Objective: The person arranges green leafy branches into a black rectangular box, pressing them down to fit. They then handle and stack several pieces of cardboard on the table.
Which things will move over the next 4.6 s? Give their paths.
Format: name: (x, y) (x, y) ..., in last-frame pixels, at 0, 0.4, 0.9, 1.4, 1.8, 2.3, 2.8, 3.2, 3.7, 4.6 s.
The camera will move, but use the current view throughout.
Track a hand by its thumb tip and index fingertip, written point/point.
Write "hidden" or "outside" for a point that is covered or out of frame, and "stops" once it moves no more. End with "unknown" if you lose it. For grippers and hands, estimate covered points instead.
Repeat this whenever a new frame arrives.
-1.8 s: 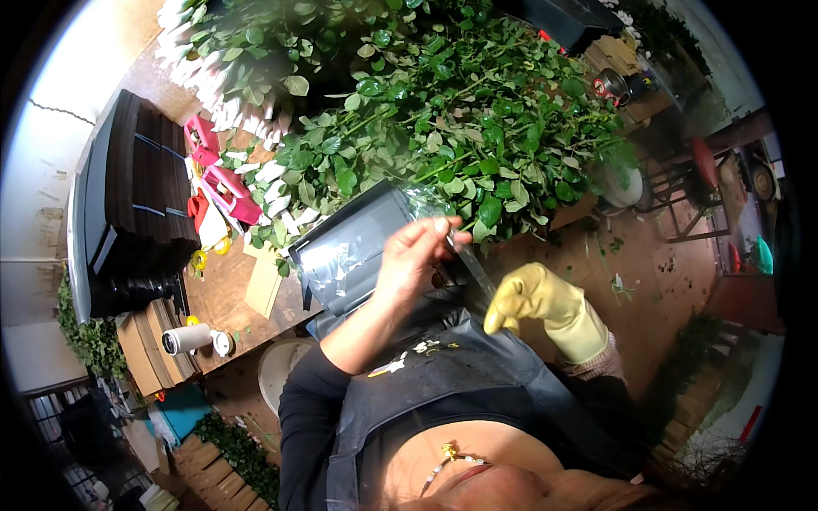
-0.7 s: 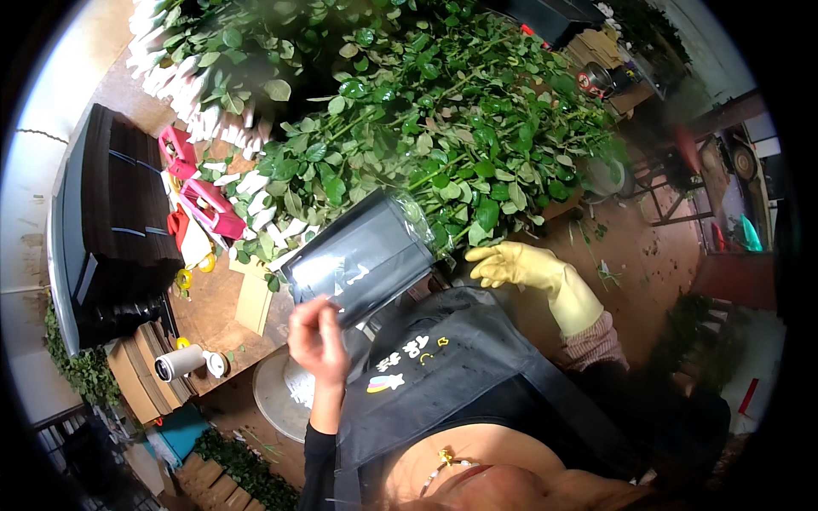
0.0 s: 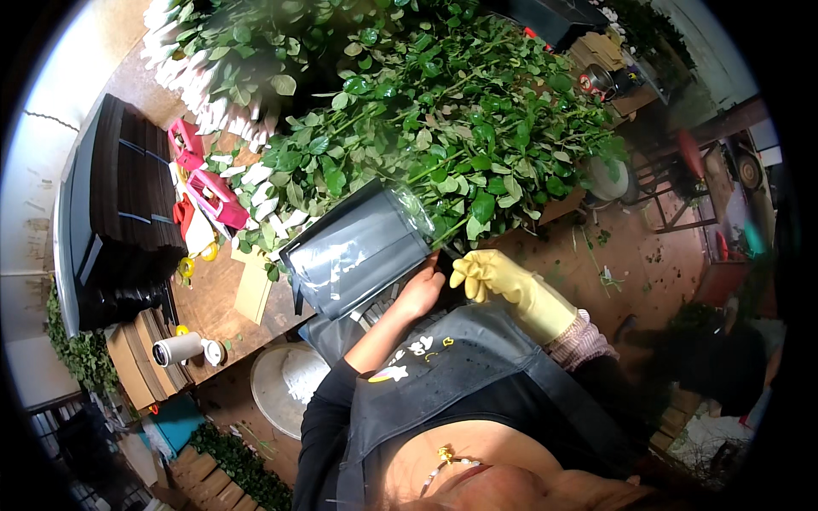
rose bouquet in black wrapping: (360, 247) (360, 247) (360, 247) (372, 204) (459, 239) (625, 308) (555, 284) (578, 323) hidden hidden
left hand: (438, 274)/(437, 246) (400, 310)/(408, 308) (334, 310)/(343, 316) (303, 307)/(315, 291) (383, 323)/(387, 223) (537, 360)/(594, 302) (435, 306)/(444, 270) (416, 299)/(418, 271) (390, 329)/(420, 304) (177, 417)/outside
right hand: (459, 258)/(459, 283) (430, 256)/(426, 271) (367, 309)/(349, 286) (312, 333)/(336, 297) (533, 279)/(538, 240) (625, 279)/(616, 263) (563, 289)/(561, 285) (570, 338)/(571, 340) (461, 255)/(452, 230) (348, 288)/(331, 268)

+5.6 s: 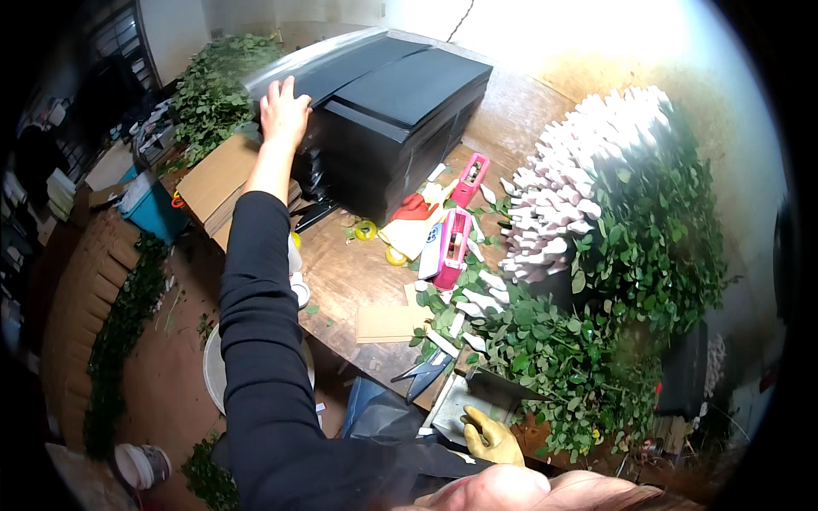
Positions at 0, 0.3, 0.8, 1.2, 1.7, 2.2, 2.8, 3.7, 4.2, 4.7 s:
black wrapping sheet with clear film: (326, 70) (373, 104) (331, 91) (343, 68) (480, 232) (534, 260) (519, 384) (582, 374) (580, 408) (606, 312)
black wrapping sheet: hidden hidden hidden hidden (338, 81) (338, 81) (338, 81) (353, 34) (305, 92) (305, 92)
left hand: (303, 109)/(304, 98) (439, 145)/(435, 144) (390, 77)/(395, 71) (312, 95)/(304, 93) (562, 367)/(564, 368) (569, 424)/(591, 406) (507, 395)/(517, 354) (302, 81)/(309, 74) (532, 362)/(593, 276) (537, 382)/(520, 397)
right hand: (468, 430)/(471, 409) (477, 422)/(494, 391) (511, 426)/(524, 399) (490, 424)/(496, 400) (506, 405)/(597, 347) (576, 373)/(580, 365) (549, 383)/(553, 369) (652, 427)/(644, 413) (643, 471)/(666, 426) unknown

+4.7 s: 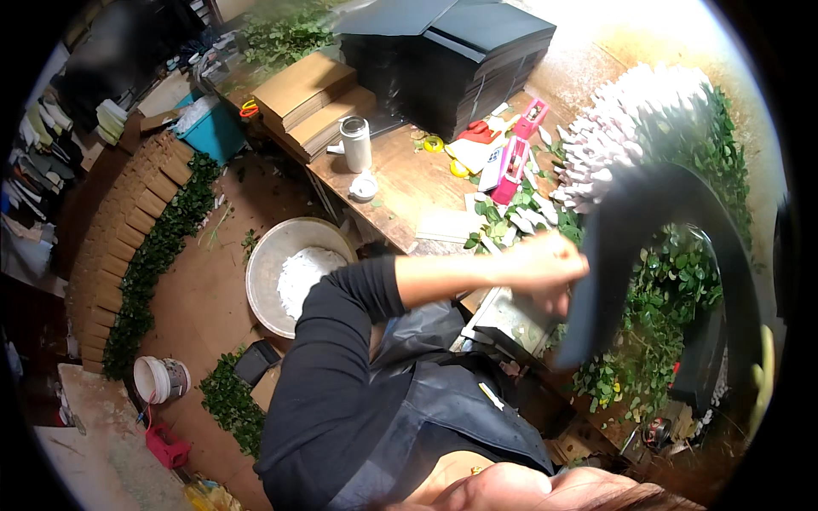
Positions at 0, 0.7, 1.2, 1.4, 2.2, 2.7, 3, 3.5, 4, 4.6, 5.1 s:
black wrapping sheet with clear film: (645, 211) (533, 307) stops
stack of creased cardboard sheets: (303, 87) (303, 87) (303, 87) (303, 79) (306, 86) (308, 79) (304, 72) (299, 59) (524, 147) (658, 438) (603, 440)
left hand: (586, 265)/(569, 284) (338, 166)/(340, 168) (278, 113)/(277, 128) (284, 105)/(276, 128) (280, 113)/(265, 137) (281, 95)/(275, 123) (286, 88)/(288, 95) (278, 85)/(284, 87) (427, 249)/(430, 206) (590, 456)/(635, 380) (589, 426)/(588, 396)

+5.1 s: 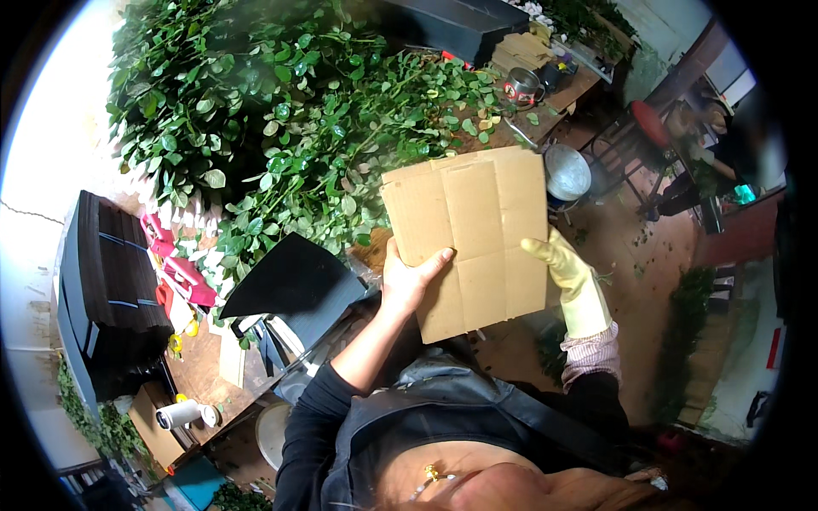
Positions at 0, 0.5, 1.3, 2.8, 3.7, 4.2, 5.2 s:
stack of creased cardboard sheets: (470, 240) (433, 216) (420, 228) (265, 368) (265, 368) (265, 368) (421, 232)
thick stack of cardboard strips: hidden hidden (434, 175) (175, 257) (159, 361) (163, 360) (159, 367)
thin stack of cardboard strips: hidden hidden hidden (175, 357) (180, 376) stops
left hand: (449, 252)/(416, 237) (438, 248)/(415, 212) (462, 243)/(438, 207) (191, 359)/(163, 364) (222, 390)/(194, 350) (169, 373)/(178, 366) (292, 287)/(305, 278)
right hand: (528, 244)/(513, 217) (454, 195)/(446, 188) (454, 201)/(476, 172) (209, 152)/(199, 186) (176, 331)/(189, 311) (201, 225)/(202, 188) (451, 211)/(474, 190)

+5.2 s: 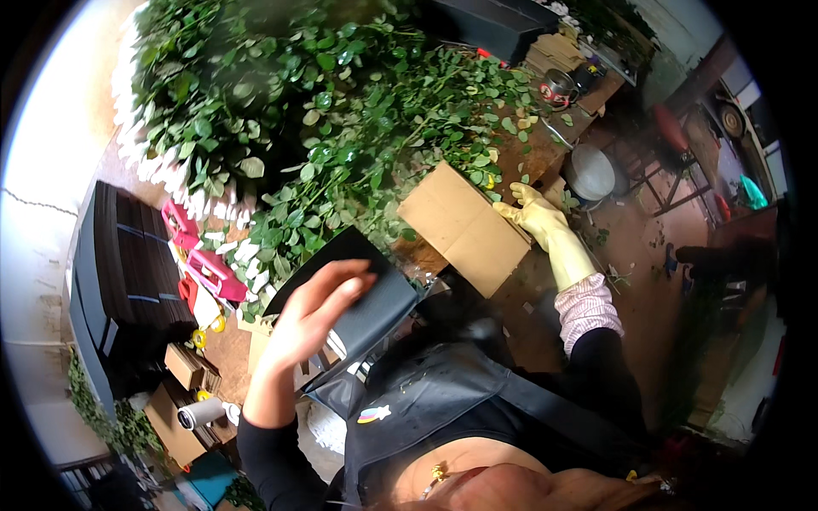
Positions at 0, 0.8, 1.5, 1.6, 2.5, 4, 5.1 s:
stack of creased cardboard sheets: (464, 227) (451, 238) (462, 241) (463, 245) (534, 182) (514, 275) (455, 191)
left hand: (354, 283)/(362, 272) (415, 267)/(401, 260) (438, 248)/(426, 249) (449, 258)/(429, 252) (456, 321)/(342, 181) (518, 308)/(482, 242) (466, 224)/(421, 202)
right hand: (498, 207)/(517, 187) (489, 242)/(498, 218) (497, 216)/(494, 208) (492, 229)/(486, 214) (558, 231)/(556, 180) (544, 310)/(535, 276) (494, 214)/(480, 170)

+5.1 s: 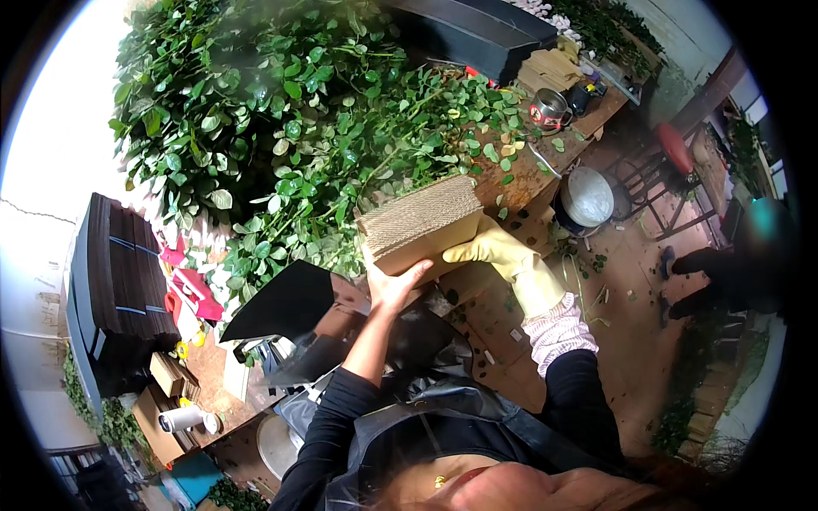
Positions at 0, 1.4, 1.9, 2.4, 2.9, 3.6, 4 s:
stack of creased cardboard sheets: (422, 227) (435, 261) (432, 279) (433, 298) (425, 310) (433, 314) (501, 354)
stack of cardboard strips: hidden (498, 263) (487, 281) (493, 309) (515, 303) (435, 202) (435, 202)
left hand: (428, 264)/(386, 238) (459, 296)/(417, 265) (451, 324)/(416, 272) (451, 342)/(425, 305) (444, 341)/(443, 319) (457, 352)/(437, 304) (489, 397)/(462, 335)
right hand: (453, 259)/(448, 207) (471, 292)/(490, 267) (462, 324)/(489, 283) (464, 347)/(485, 299) (523, 325)/(513, 287) (457, 197)/(485, 163) (481, 347)/(482, 279)

